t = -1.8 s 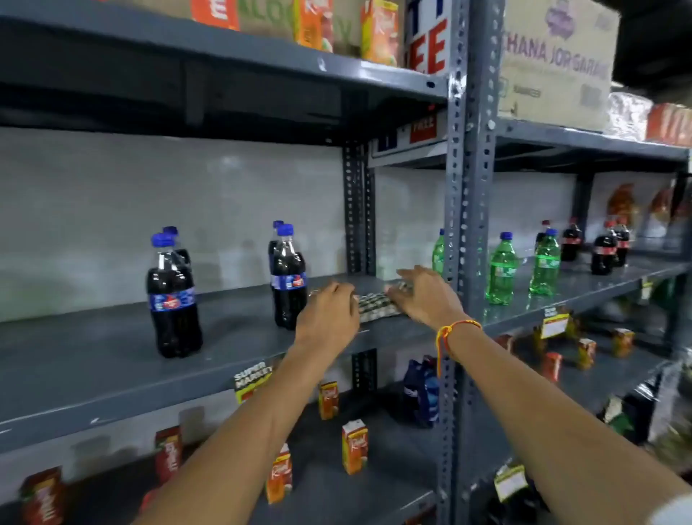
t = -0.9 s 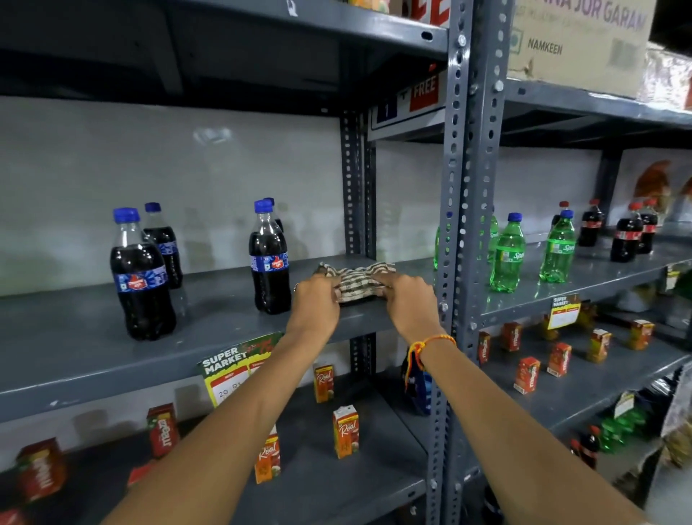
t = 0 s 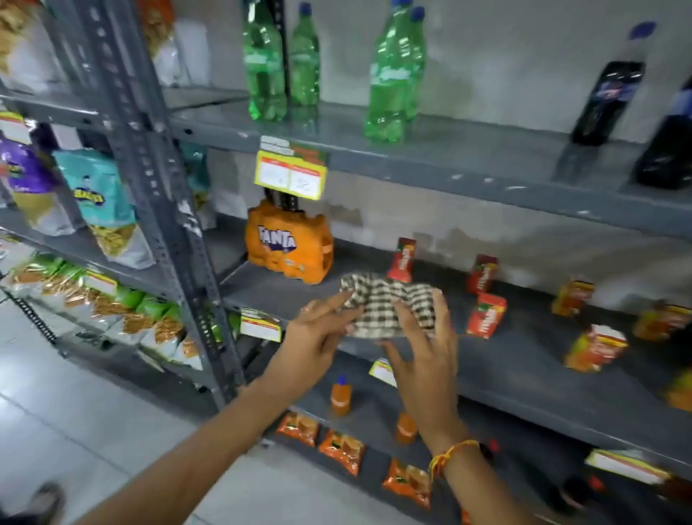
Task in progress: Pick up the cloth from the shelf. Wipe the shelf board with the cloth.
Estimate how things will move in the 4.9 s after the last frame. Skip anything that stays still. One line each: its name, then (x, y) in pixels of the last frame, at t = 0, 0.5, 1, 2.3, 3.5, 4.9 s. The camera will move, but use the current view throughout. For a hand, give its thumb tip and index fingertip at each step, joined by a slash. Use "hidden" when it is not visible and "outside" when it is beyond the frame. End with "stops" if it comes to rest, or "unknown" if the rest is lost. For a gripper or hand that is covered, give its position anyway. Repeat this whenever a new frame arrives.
checkered cloth: (389, 307) (279, 282) (285, 288) (369, 339) (433, 351) (593, 420)
left hand: (335, 321)/(357, 308) (247, 299)/(262, 287) (244, 294)/(245, 271) (306, 310)/(308, 293) (377, 336)/(377, 321) (518, 393)/(504, 378)
right hand: (384, 338)/(394, 302) (285, 297)/(281, 280) (266, 293)/(272, 276) (367, 350)/(362, 330) (427, 358)/(418, 327) (581, 407)/(573, 385)

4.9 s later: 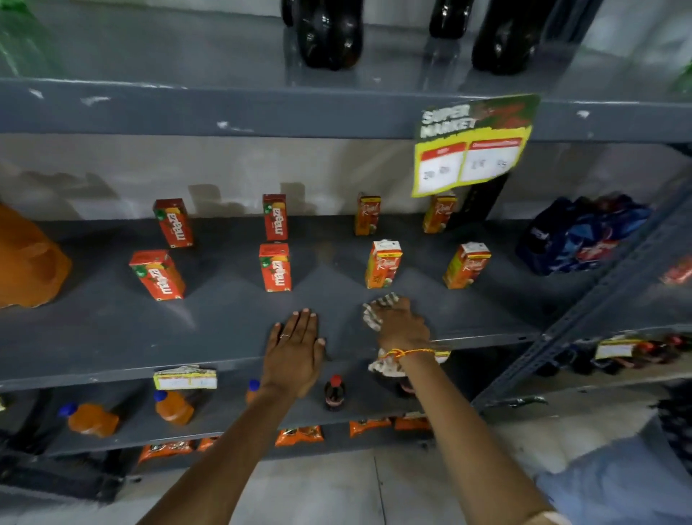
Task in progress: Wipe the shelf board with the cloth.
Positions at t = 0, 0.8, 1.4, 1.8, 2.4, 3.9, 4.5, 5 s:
checkered cloth: (391, 330) (485, 345) (507, 354) (512, 241) (475, 243) (465, 341) (415, 224) (406, 245)
left hand: (317, 340)/(310, 325) (404, 332)/(391, 307) (455, 321)/(441, 298) (451, 313)/(440, 295) (453, 314)/(444, 294) (406, 326)/(405, 311) (382, 315)/(375, 301) (382, 317)/(377, 301)
right hand: (379, 324)/(372, 304) (479, 339)/(475, 327) (512, 343)/(517, 325) (510, 227)/(512, 219) (469, 253)/(466, 224) (468, 341)/(437, 319) (416, 243)/(412, 237) (392, 254)/(388, 231)

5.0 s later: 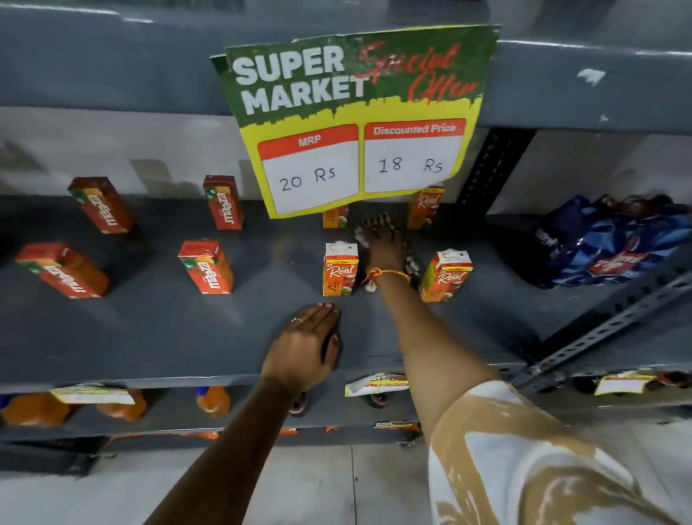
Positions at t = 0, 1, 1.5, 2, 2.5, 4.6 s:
checkered cloth: (383, 244) (398, 340) (279, 336) (272, 216) (274, 261) (156, 235)
left hand: (332, 336)/(333, 313) (312, 345)/(318, 328) (228, 344)/(234, 326) (210, 340)/(216, 316) (210, 336)/(217, 317) outside/(43, 328)
right hand: (364, 253)/(363, 225) (415, 350)/(376, 324) (307, 345)/(262, 327) (264, 229)/(272, 226) (261, 278)/(253, 247) (146, 253)/(139, 214)

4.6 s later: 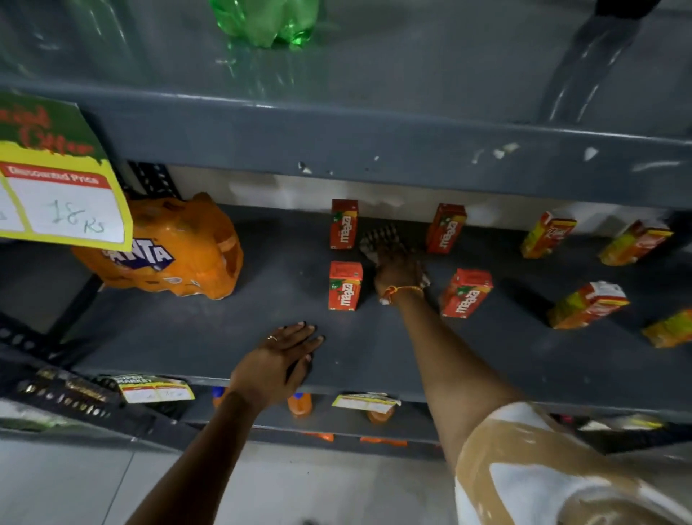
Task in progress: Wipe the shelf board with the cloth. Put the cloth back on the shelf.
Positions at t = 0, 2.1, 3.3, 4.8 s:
checkered cloth: (389, 255) (278, 279) (178, 322) (259, 360)
left hand: (309, 350)/(318, 335) (233, 343)/(226, 325) (112, 333)/(119, 310) (207, 348)/(226, 316)
right hand: (380, 272)/(373, 235) (272, 287)/(265, 261) (186, 342)/(146, 324) (287, 338)/(309, 323)

